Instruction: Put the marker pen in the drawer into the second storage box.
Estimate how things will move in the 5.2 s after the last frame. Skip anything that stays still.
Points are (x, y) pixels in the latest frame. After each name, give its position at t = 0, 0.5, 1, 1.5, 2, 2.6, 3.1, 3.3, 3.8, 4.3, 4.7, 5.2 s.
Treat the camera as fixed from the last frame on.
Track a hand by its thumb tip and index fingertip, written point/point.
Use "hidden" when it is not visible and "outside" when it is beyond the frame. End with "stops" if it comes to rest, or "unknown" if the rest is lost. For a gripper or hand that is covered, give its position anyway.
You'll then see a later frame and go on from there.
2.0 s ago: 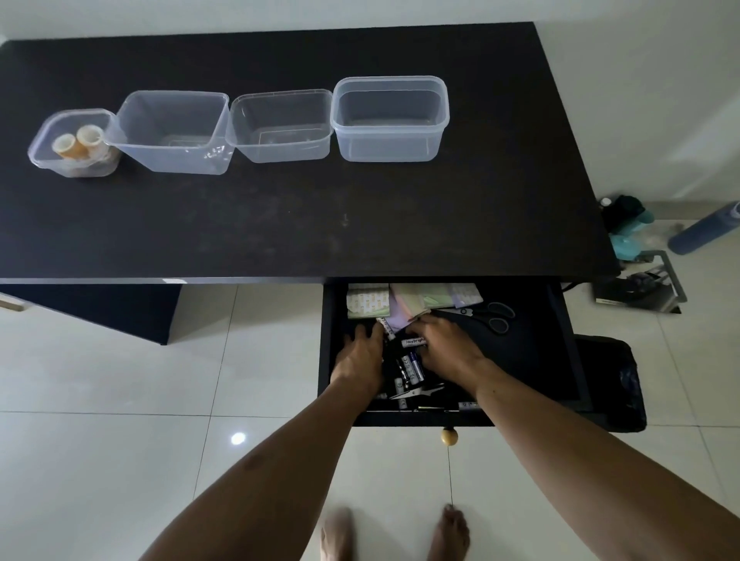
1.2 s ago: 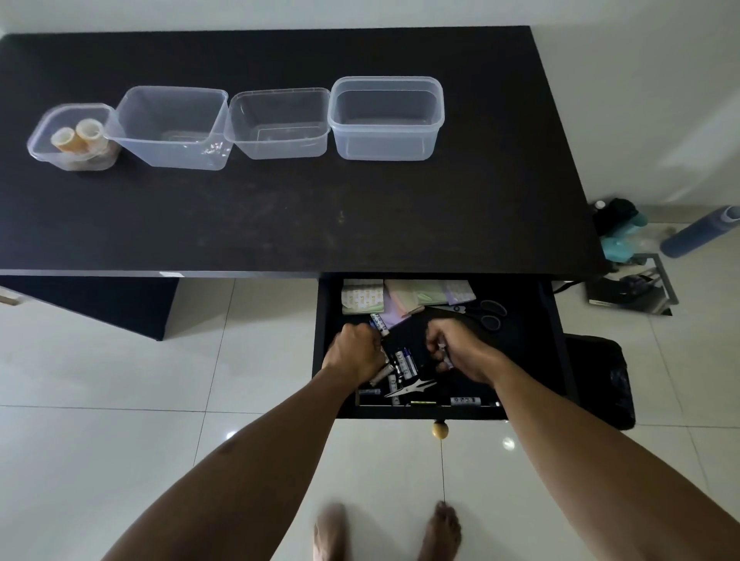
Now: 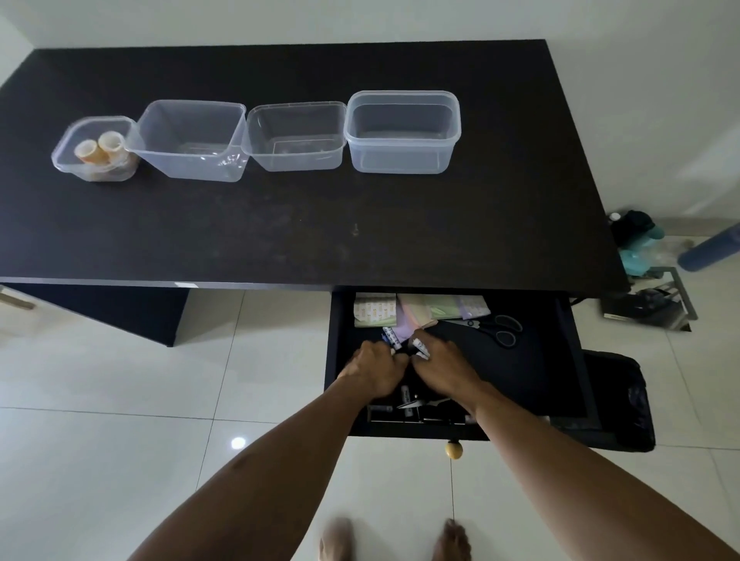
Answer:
handful of small batteries: (393, 350) (382, 354) (196, 236) (117, 99) (187, 142) (182, 146) (180, 153) (180, 153) hidden hidden hidden hidden
handful of small batteries: (419, 348) (376, 292) (295, 186) (158, 80) (203, 134) (201, 145) (191, 145) (191, 145) hidden hidden hidden hidden
left hand: (403, 352)/(385, 361) (374, 331)/(390, 333) (188, 204)/(190, 197) (111, 71)/(106, 71) (163, 108)/(181, 115) (172, 94)/(186, 117) (162, 88)/(161, 101) (157, 73)/(168, 102) (188, 94)/(206, 101) (386, 301)/(393, 307) (386, 400)/(389, 388) (382, 402)/(383, 386)
right hand: (416, 358)/(408, 349) (429, 339)/(419, 333) (291, 184)/(278, 175) (164, 85)/(162, 83) (195, 125)/(187, 136) (198, 122)/(217, 126) (196, 120)/(204, 126) (194, 104)/(199, 114) (251, 89)/(252, 91) (446, 309)/(442, 314) (472, 398)/(470, 403) (475, 403)/(476, 412)

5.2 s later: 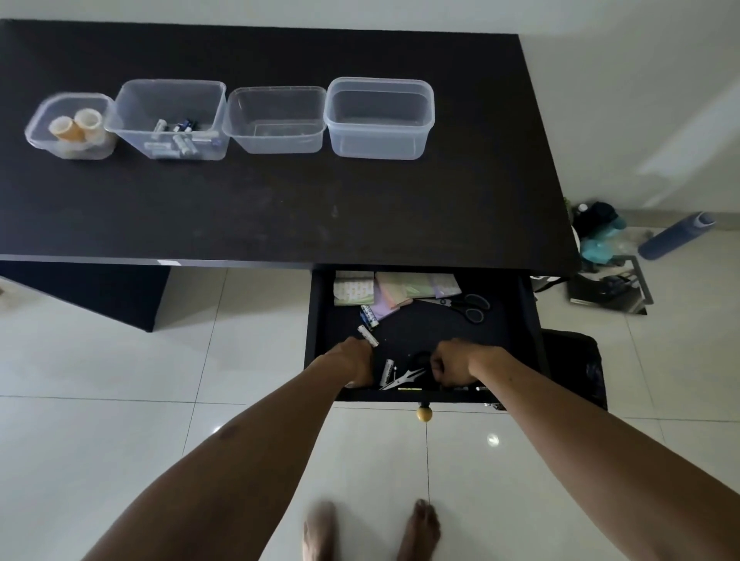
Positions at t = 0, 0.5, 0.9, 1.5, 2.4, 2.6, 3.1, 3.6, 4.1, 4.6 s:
handful of small batteries: (368, 337) (368, 337) (368, 337) (367, 338) (373, 336) (374, 339) (371, 332) (359, 335) (372, 359) (385, 360)
handful of small batteries: (450, 374) (448, 362) (425, 370) (393, 357) (396, 363) (400, 362) (420, 316) (406, 325) (370, 308) (370, 313)
left hand: (360, 374)/(361, 360) (349, 374)/(356, 360) (349, 377)/(353, 370) (360, 357)/(353, 345) (363, 330)/(376, 322) (361, 330)/(376, 324) (363, 341)/(372, 332) (355, 336)/(364, 346) (375, 367)/(364, 367) (388, 370)/(380, 359)
right hand: (445, 373)/(446, 381) (455, 362)/(440, 362) (415, 383)/(417, 384) (381, 366)/(393, 354) (394, 377)/(394, 372) (395, 374)/(397, 367) (418, 312)/(402, 307) (396, 304)/(386, 309) (369, 322)/(373, 311) (372, 325)/(376, 313)

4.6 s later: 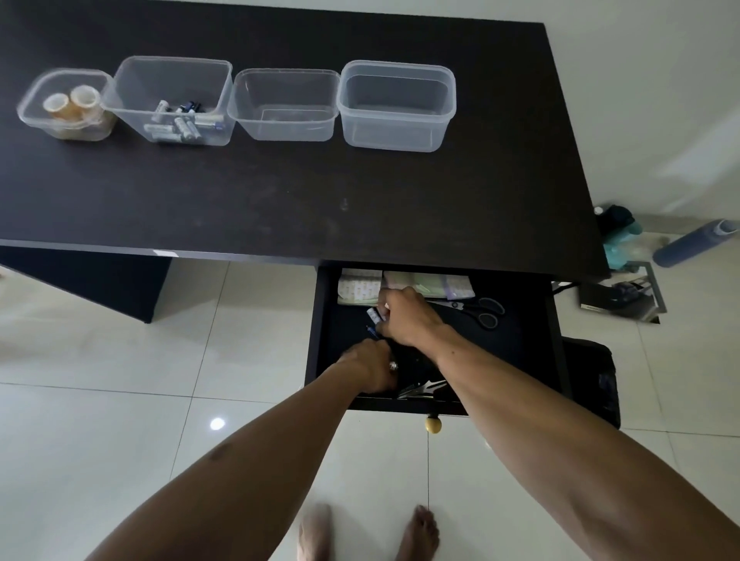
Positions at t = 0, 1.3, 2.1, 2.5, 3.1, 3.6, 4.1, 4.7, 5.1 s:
handful of small batteries: (392, 365) (371, 331) (373, 342) (373, 342) (371, 338) (364, 349) (364, 348) (364, 344) (351, 325)
handful of small batteries: (377, 315) (423, 316) (453, 344) (454, 344) (466, 351) (430, 369) (422, 373) (436, 337) (436, 331)
black-handled scissors: (436, 386) (436, 386) (436, 386) (436, 386) (436, 386) (436, 386) (422, 385) (440, 367) (440, 367)
left hand: (394, 376)/(386, 364) (378, 333)/(372, 349) (375, 363)/(366, 343) (374, 345)/(364, 340) (385, 323)/(399, 325) (364, 339)/(379, 339) (365, 340)/(378, 339) (371, 332)/(380, 335) (356, 311)/(374, 312)
right hand: (379, 327)/(384, 315) (415, 312)/(396, 298) (425, 302)/(444, 321) (427, 305)/(448, 322) (428, 323)/(447, 342) (427, 384)/(425, 378) (416, 385)/(414, 375) (430, 326)/(417, 326) (401, 294)/(410, 317)

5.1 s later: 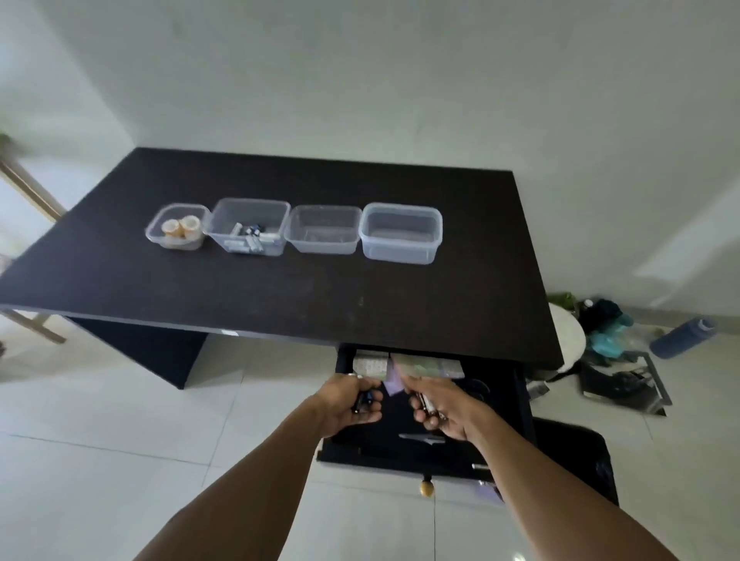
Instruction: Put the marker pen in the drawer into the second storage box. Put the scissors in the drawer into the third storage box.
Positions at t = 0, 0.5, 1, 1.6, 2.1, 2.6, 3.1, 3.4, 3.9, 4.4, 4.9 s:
handful of small batteries: (363, 397) (240, 293) (223, 218) (252, 231) (250, 232) (249, 233) hidden hidden hidden hidden hidden
handful of small batteries: (427, 405) (341, 288) (266, 222) (269, 236) (264, 234) (260, 230) hidden hidden hidden hidden hidden
black and grey scissors: (474, 387) (474, 387) (474, 387) (474, 387) (474, 387) (474, 387) (474, 387) (474, 387) (474, 387) (458, 388) (463, 400)
left hand: (368, 385)/(381, 387) (250, 280)/(260, 278) (227, 215)/(232, 212) (251, 223)/(249, 229) (240, 225)/(251, 219) (239, 214)/(245, 211) (334, 235)/(336, 240) (394, 321)/(397, 326) (435, 431)/(437, 417) (430, 445)/(451, 422) (424, 439)/(440, 424)
right hand: (400, 375)/(407, 393) (309, 280)/(317, 283) (251, 214)/(248, 211) (263, 231)/(257, 231) (263, 222)/(265, 224) (263, 205)/(256, 203) (363, 244)/(364, 246) (457, 346)/(449, 343) (492, 402)/(482, 398) (467, 400)/(464, 377) (466, 417)/(465, 394)

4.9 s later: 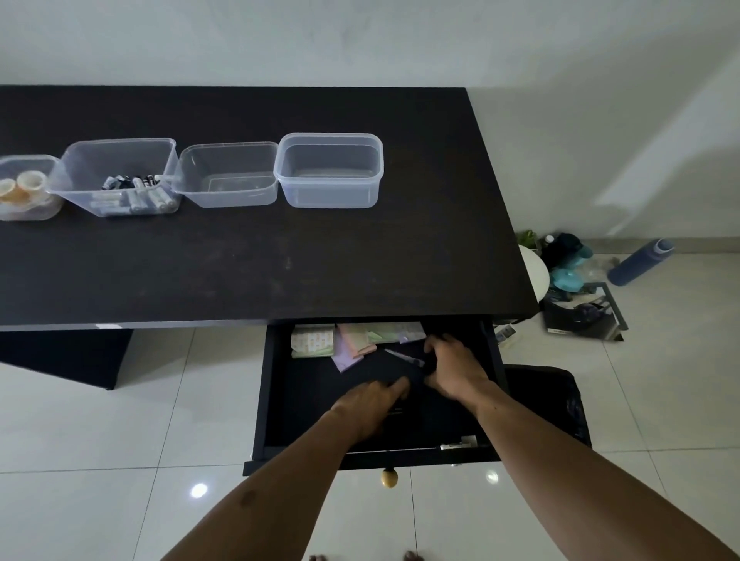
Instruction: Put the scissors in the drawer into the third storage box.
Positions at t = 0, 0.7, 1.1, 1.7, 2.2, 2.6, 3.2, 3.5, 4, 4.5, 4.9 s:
black-handled scissors: (395, 409) (316, 361) (185, 258) (133, 122) (171, 115) (195, 133) (244, 169) (249, 167) (244, 173) stops
black and grey scissors: (424, 363) (421, 374) (342, 248) (220, 129) (226, 170) (242, 184) stops
left hand: (383, 415)/(400, 395) (312, 372)/(324, 369) (194, 253)/(182, 252) (135, 145)/(138, 103) (156, 126)/(178, 103) (181, 148)/(195, 123) (231, 173)/(248, 154) (234, 172)/(249, 155) (231, 179)/(236, 159) (224, 163)/(236, 157) (313, 250)/(306, 260)
right hand: (430, 381)/(427, 354) (422, 385)/(410, 386) (351, 271)/(330, 248) (225, 140)/(225, 124) (232, 159)/(223, 160) (237, 148)/(220, 149) (291, 60)/(284, 86) (302, 58)/(293, 93) (293, 73)/(283, 103) (284, 98)/(281, 112) (323, 206)/(326, 220)

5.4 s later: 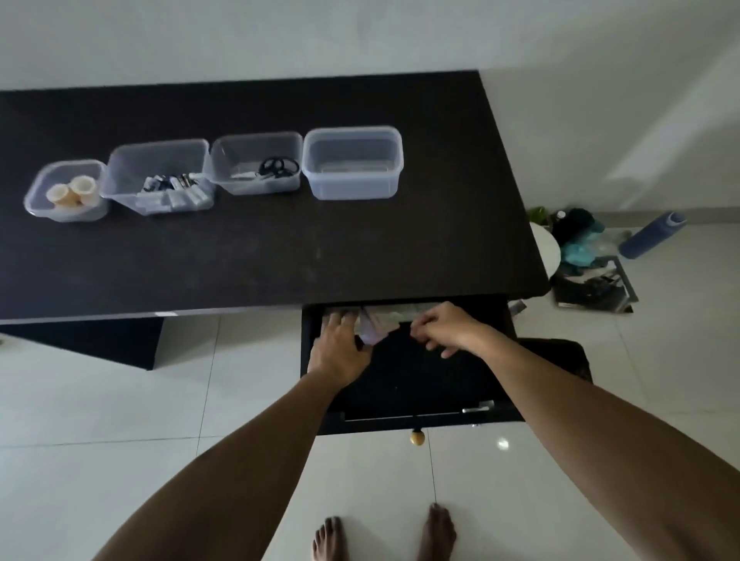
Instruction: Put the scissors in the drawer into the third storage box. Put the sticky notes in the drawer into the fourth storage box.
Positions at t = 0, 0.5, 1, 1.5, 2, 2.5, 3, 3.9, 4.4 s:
pale yellow sticky note pad: (339, 319) (349, 319) (364, 344) (369, 360) (372, 372) (367, 369) (369, 366) (367, 354) (353, 332)
pale green sticky note pad: (399, 313) (399, 313) (399, 313) (399, 313) (405, 312) (402, 311) (402, 316) (413, 332) (424, 335)
left hand: (369, 345)/(356, 315) (357, 342)/(355, 299) (365, 368)/(364, 317) (385, 371)/(369, 339) (370, 356)/(371, 350) (364, 364)/(366, 355) (362, 361)/(368, 353) (361, 364)/(371, 348) (337, 340)/(344, 306)
right hand: (412, 331)/(412, 331) (420, 309)/(442, 298) (422, 317)/(441, 303) (428, 323)/(445, 297) (407, 315)/(421, 305) (411, 316)/(422, 305) (398, 336)/(421, 297) (414, 332)/(421, 314) (431, 333)/(432, 323)

